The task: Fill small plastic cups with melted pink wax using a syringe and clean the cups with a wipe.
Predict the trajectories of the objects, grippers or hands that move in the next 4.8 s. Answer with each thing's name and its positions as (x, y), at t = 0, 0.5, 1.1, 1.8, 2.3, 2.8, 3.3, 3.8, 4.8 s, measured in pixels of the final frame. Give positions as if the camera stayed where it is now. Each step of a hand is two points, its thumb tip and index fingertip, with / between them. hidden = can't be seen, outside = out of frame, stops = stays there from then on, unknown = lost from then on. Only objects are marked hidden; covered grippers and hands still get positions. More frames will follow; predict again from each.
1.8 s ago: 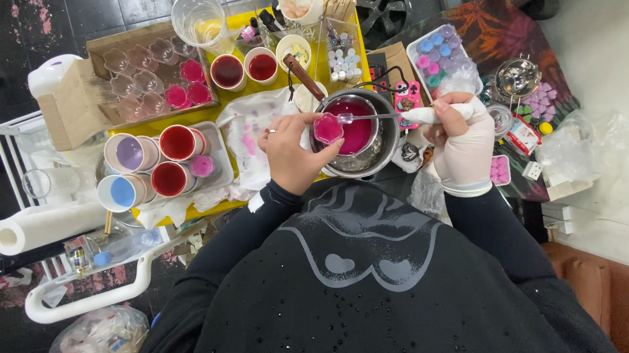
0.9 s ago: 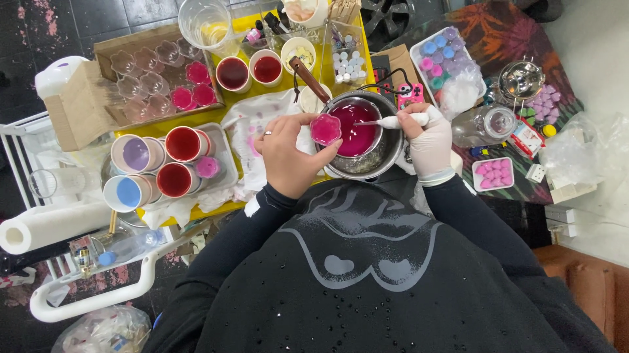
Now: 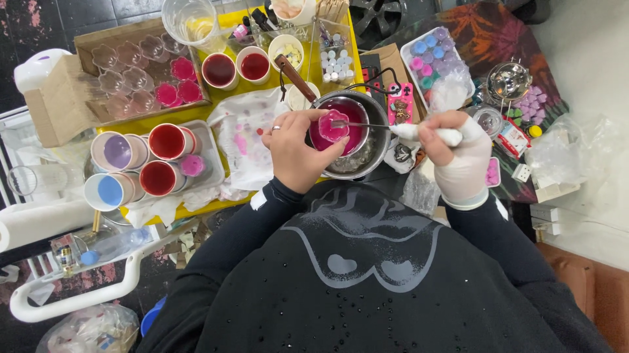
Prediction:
flower-shaped plastic cup of pink wax: (333, 126) (309, 124) (260, 137) (261, 132) (259, 132) (247, 132) (253, 129) (260, 131) (188, 31)
white-handled metal spoon: (401, 129) (385, 116) (347, 107) (333, 93) (307, 87) stops
left hand: (343, 141)/(324, 116) (323, 138)/(300, 118) (279, 142)/(249, 131) (275, 140)/(257, 124) (273, 144)/(255, 124) (236, 160)/(228, 145) (219, 180)/(220, 172) (226, 187)/(225, 177) (219, 185)/(215, 175)
right hand: (424, 132)/(430, 129) (405, 117)/(408, 107) (375, 109)/(372, 92) (387, 94)/(405, 57) (409, 101)/(433, 78) (252, 172)/(253, 162) (254, 143)/(255, 114) (261, 143)/(262, 115) (197, 46)/(189, 15)

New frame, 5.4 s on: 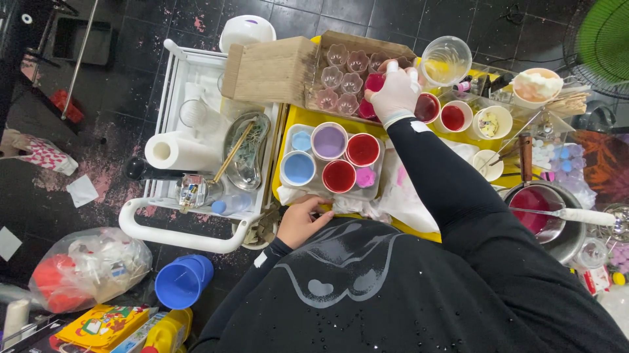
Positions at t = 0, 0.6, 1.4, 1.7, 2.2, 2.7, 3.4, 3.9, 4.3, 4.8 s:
crumpled white wipe: (350, 205) (350, 205) (350, 205) (354, 229) (404, 222) (401, 229) (422, 235) (416, 228) (448, 213) (436, 230)
empty clear flower-shaped cup: (347, 104) (347, 104) (347, 104) (347, 104) (347, 104) (347, 104) hidden hidden (353, 112) (383, 215)
left hand: (332, 215)/(330, 201) (329, 212)/(329, 199) (332, 210)/(329, 205) (333, 224)/(326, 220) (368, 215)/(363, 216) (359, 209)/(363, 193) (317, 82)/(309, 78) (323, 92)/(312, 76) (353, 121)/(326, 100) (387, 228)/(383, 197)
right hand: (366, 93)/(380, 73) (363, 93)/(382, 71) (401, 153)/(412, 144) (409, 179)/(412, 173) (388, 216)/(388, 208) (400, 222)/(394, 215) (411, 224)/(404, 217) (406, 220)/(403, 221) (420, 208)/(421, 192) (392, 214)/(393, 185)

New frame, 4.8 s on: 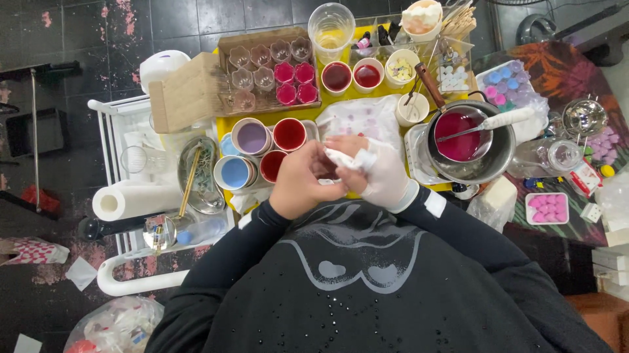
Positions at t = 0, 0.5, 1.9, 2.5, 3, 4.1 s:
crumpled white wipe: (348, 159) (365, 174) (356, 170) (432, 160) (395, 186) (405, 204)
empty clear flower-shaped cup: (327, 172) (343, 178) (346, 183) (361, 180) (355, 187) (361, 196)
left hand: (344, 184)/(333, 159) (362, 194)/(351, 167) (342, 164)/(352, 160) (339, 186)/(358, 163) (357, 208)/(363, 167) (362, 217)/(362, 180)
right hand: (340, 168)/(330, 144) (367, 184)/(354, 163) (359, 195)/(352, 183) (418, 171)/(442, 155) (394, 186)/(412, 181) (394, 209)/(420, 196)

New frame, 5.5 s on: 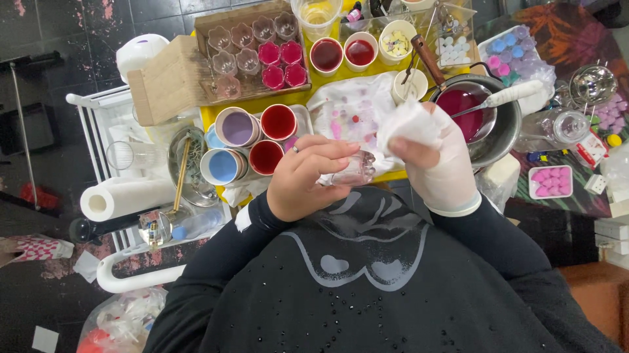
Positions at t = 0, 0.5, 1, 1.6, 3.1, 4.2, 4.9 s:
crumpled white wipe: (408, 126) (415, 123) (418, 185) (394, 185) (403, 145) (412, 150) (441, 115)
empty clear flower-shaped cup: (352, 170) (351, 171) (346, 179) (345, 182) (364, 186) (354, 183) (349, 187)
left hand: (346, 183)/(341, 162) (352, 194)/(340, 168) (343, 205)/(343, 160) (343, 205)/(351, 163) (358, 208)/(341, 154) (347, 206)/(331, 154) (335, 204)/(354, 157)
right hand: (394, 142)/(409, 118) (402, 134)/(412, 110) (390, 191)/(409, 172) (377, 196)/(384, 175) (375, 149)/(396, 137) (398, 161)/(405, 144) (431, 127)/(425, 126)

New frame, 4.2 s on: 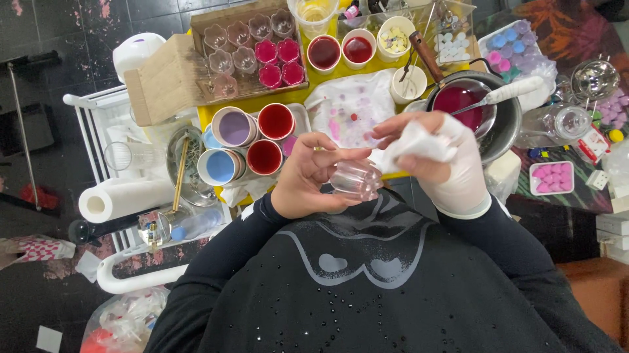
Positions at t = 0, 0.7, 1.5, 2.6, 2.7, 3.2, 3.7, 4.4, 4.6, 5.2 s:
crumpled white wipe: (415, 145) (445, 109) (437, 125) (390, 170) (384, 162) (436, 127) (385, 186) (409, 188) (421, 184) (477, 128)
empty clear flower-shaped cup: (356, 179) (351, 183) (365, 188) (351, 173) (360, 181) (348, 186) (352, 173) (359, 177) (371, 177) (387, 149)
left hand: (349, 203)/(333, 150) (337, 201)/(356, 153) (352, 212)/(353, 140) (343, 178)/(360, 151) (350, 186)/(361, 153) (329, 176)/(367, 163) (345, 175)/(366, 155) (346, 168)/(369, 157) (350, 162)/(381, 161) (370, 132)/(398, 133)
right hand: (401, 156)/(408, 139) (434, 122)/(429, 121) (411, 136)/(439, 127) (377, 179)/(383, 164) (376, 171)/(382, 157) (435, 143)/(419, 118) (365, 201)/(379, 178) (395, 196)/(411, 175) (406, 187)/(427, 172) (464, 137)/(468, 119)

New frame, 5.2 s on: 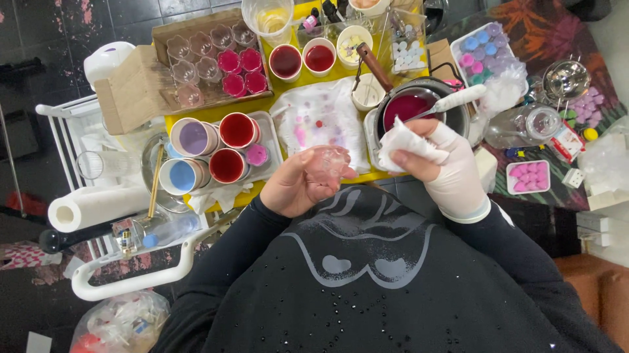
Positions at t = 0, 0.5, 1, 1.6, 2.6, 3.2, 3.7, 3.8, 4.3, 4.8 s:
crumpled white wipe: (407, 146) (402, 161) (424, 162) (431, 121) (399, 160) (385, 171) (378, 156) (375, 158) (372, 169) (373, 156)
empty clear flower-shaped cup: (327, 166) (357, 170) (359, 165) (350, 168) (341, 164) (347, 161) (338, 149) (336, 148) (346, 151) (338, 148)
left hand: (307, 149)/(340, 149) (347, 156)/(364, 149) (343, 145)/(372, 148) (334, 151)/(368, 155) (319, 154)/(343, 139) (337, 164)/(339, 138) (334, 155)/(327, 129) (332, 151)/(326, 129) (332, 145)/(333, 130) (328, 146)/(330, 129)
right hand: (395, 155)/(400, 137) (396, 175)/(394, 157) (410, 176)/(431, 157) (452, 127)/(422, 134) (393, 154)/(387, 155) (377, 175)/(382, 169) (371, 167)/(373, 151) (366, 174)/(367, 148) (377, 176)/(365, 180) (362, 174)/(368, 148)

